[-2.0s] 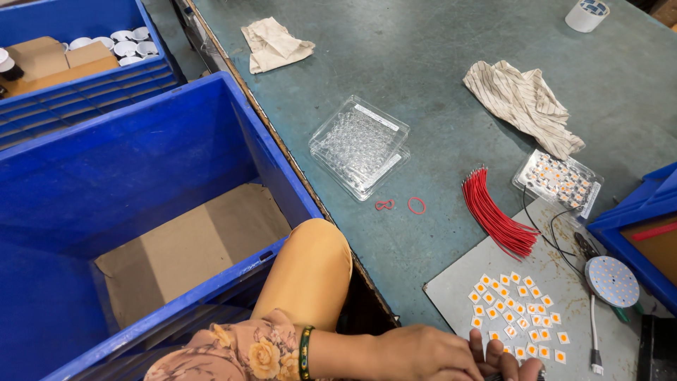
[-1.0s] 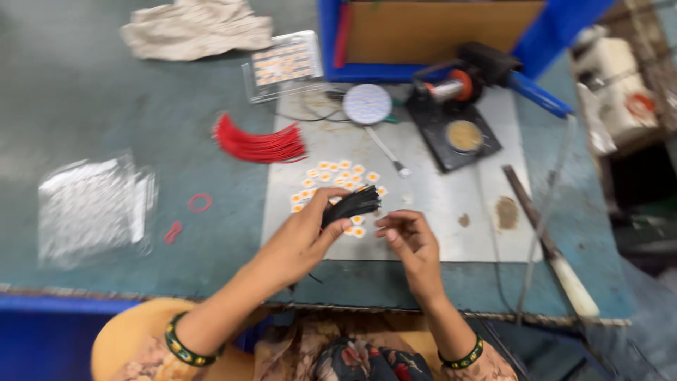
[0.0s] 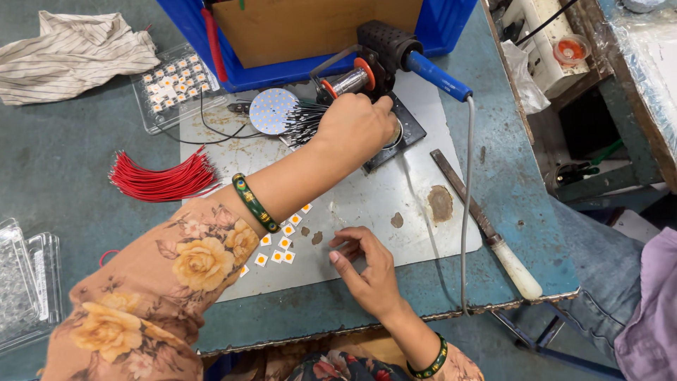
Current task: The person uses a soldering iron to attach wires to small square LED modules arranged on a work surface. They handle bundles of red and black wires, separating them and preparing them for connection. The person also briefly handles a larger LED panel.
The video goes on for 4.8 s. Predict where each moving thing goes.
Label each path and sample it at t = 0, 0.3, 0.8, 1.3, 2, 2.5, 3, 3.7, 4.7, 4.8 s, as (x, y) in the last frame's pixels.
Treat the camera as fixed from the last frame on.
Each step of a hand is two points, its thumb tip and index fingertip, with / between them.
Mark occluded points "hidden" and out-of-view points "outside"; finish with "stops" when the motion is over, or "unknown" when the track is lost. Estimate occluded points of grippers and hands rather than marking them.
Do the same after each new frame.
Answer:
bundle of black wires: (315, 120) (314, 123) (307, 124) (320, 120) (283, 177) (191, 283) (233, 323) (246, 323) (292, 252) (276, 273)
red rubber band: hidden hidden hidden hidden hidden hidden (232, 323) outside outside outside
left hand: (373, 129)/(374, 127) (370, 126)/(373, 123) (369, 121)/(371, 119) (372, 132)/(372, 129) (305, 168)/(318, 152) (198, 278)/(215, 252) (202, 347)/(219, 323) outside outside outside
right hand: (334, 254)/(339, 235) (331, 256)/(337, 237) (330, 257)/(336, 237) (329, 258)/(333, 238) (331, 260)/(334, 242) (316, 269)/(316, 253) (240, 266)/(230, 286) (277, 239)/(271, 271) (303, 185)/(289, 212) (285, 206)/(275, 229)

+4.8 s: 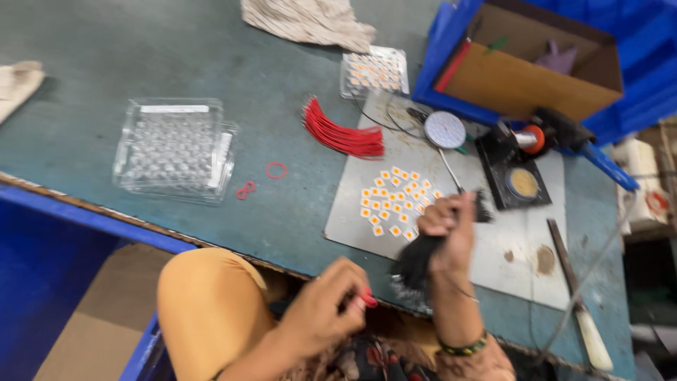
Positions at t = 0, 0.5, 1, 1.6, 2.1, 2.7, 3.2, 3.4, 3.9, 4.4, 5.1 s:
bundle of black wires: (436, 241) (474, 297) (501, 322) (473, 330) (463, 336) (451, 332) (472, 336) (491, 339) (522, 346) (516, 304) (340, 205)
red rubber band: (367, 301) (414, 256) (506, 226) (292, 178) (277, 186) (260, 195) (268, 184) (316, 193) (434, 215) (551, 236) (551, 236)
round red rubber band: (276, 170) (276, 170) (276, 170) hidden hidden (262, 199) (270, 184) (319, 193) (436, 213) (547, 233) (547, 233)
twisted red rubber band: (245, 190) (245, 190) (245, 190) hidden hidden (262, 197) (271, 185) (320, 194) (440, 217) (556, 238) (556, 238)
left hand: (357, 306)/(356, 298) (426, 262)/(414, 258) (515, 229)/(506, 221) (296, 182)/(291, 176) (291, 186)/(281, 180) (261, 196)/(254, 185) (286, 188)/(279, 184) (416, 208)/(409, 200) (569, 228)/(571, 223) (496, 296)/(493, 261) (355, 217)/(348, 209)
right hand: (477, 195)/(458, 208) (484, 255)/(469, 270) (508, 294)/(492, 304) (478, 289)/(466, 305) (474, 294)/(462, 311) (458, 290)/(448, 307) (472, 295)/(460, 310) (489, 297)/(476, 311) (531, 313)/(514, 324) (538, 279)/(512, 288) (367, 185)/(354, 189)

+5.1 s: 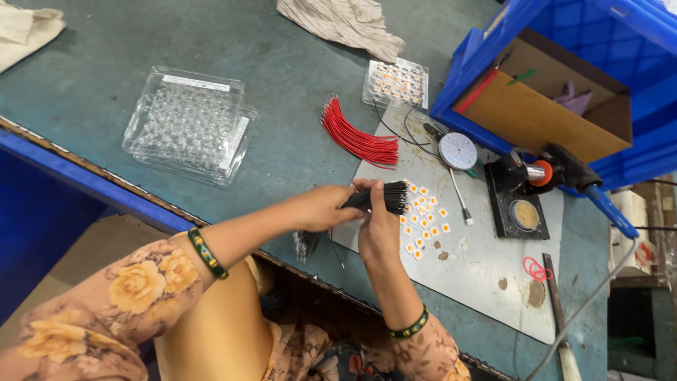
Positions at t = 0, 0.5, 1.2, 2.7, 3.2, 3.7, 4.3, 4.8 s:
bundle of black wires: (351, 201) (326, 182) (344, 177) (340, 184) stops
blue soldering iron: (604, 205) (604, 205) (604, 205) (604, 205) (604, 205) (604, 205) (604, 205) (620, 228)
left hand: (361, 217)/(354, 208) (330, 192)/(320, 184) (323, 182)/(330, 164) (358, 150)/(372, 127) (341, 181)/(351, 160) (337, 198)/(348, 179) (336, 188)/(336, 182) (347, 165)/(347, 161)
right hand: (381, 187)/(365, 188) (357, 278)/(353, 256) (369, 294)/(363, 276) unknown

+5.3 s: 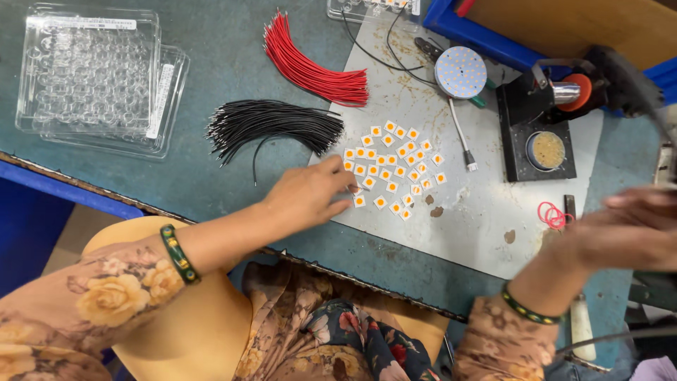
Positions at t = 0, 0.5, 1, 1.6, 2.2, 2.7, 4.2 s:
blue soldering iron: (664, 148) (537, 161) (502, 190) (459, 204) (433, 209) (425, 207) (414, 208)
single black wire: (323, 137) (340, 163) (353, 184) (352, 163) (342, 160) (341, 162) (333, 166)
left hand: (348, 207)/(350, 188) (357, 204)/(353, 188) (346, 208)/(345, 201) (354, 196)/(347, 191) (352, 191)/(348, 185) stops
right hand: outside/(637, 211) (578, 187)/(559, 174) (551, 214)/(543, 203) (488, 241)/(496, 222) (458, 237)/(473, 226) (452, 232)/(466, 224) (444, 237)/(462, 224)

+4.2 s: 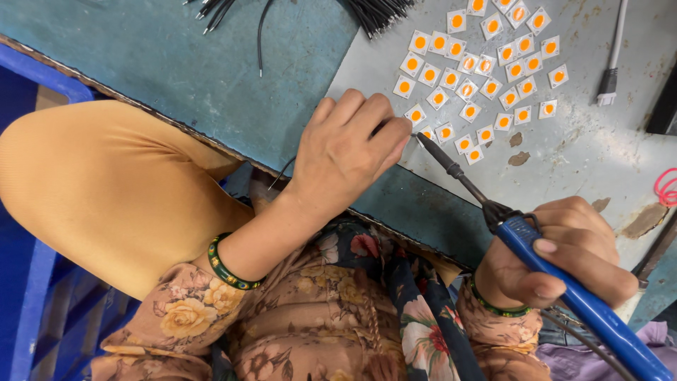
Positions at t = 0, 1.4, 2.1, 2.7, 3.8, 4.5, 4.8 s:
blue soldering iron: (545, 259) (583, 243) (641, 210) (651, 222) (566, 229) (551, 220) (550, 221)
single black wire: (410, 134) (285, 166) (394, 132) stops
left hand: (399, 140)/(402, 130) (386, 137)/(389, 129) (370, 136)/(371, 104) (376, 11)/(371, 6) (387, 120)/(385, 110) stops
right hand: (549, 278)/(571, 247) (618, 281)/(628, 249) outside outside (591, 239)/(600, 216) (569, 231)/(581, 208) (564, 235)/(577, 209)

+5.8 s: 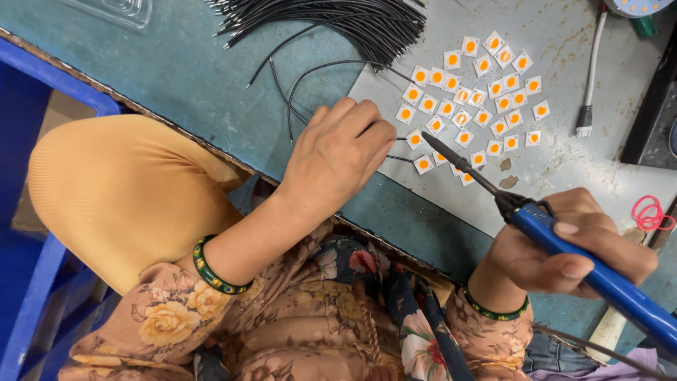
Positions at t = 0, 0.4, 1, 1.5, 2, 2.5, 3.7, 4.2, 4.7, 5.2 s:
blue soldering iron: (555, 243) (539, 241) (519, 251) (594, 243) (653, 195) (651, 198) (649, 192) (578, 241) (551, 242) (544, 240)
single black wire: (400, 139) (401, 139) (393, 145) (389, 151) (397, 147) (406, 147) stops
single black wire: (333, 62) (333, 62) (333, 62) (333, 62) (333, 62) (333, 62) (405, 108) (395, 138) stops
left hand: (392, 146)/(388, 138) (392, 147)/(390, 137) (386, 147)/(384, 138) (385, 149)/(383, 140) (389, 150)/(387, 140) (398, 142)/(393, 120) (405, 114)/(403, 103) (388, 148)/(382, 143) stops
right hand: (586, 256)/(591, 233) (557, 253)/(568, 235) (515, 262)/(538, 229) (653, 282)/(644, 252) outside outside/(658, 205) outside/(660, 195) (623, 259)/(612, 230) (563, 247)/(574, 221) (554, 246)/(567, 218)

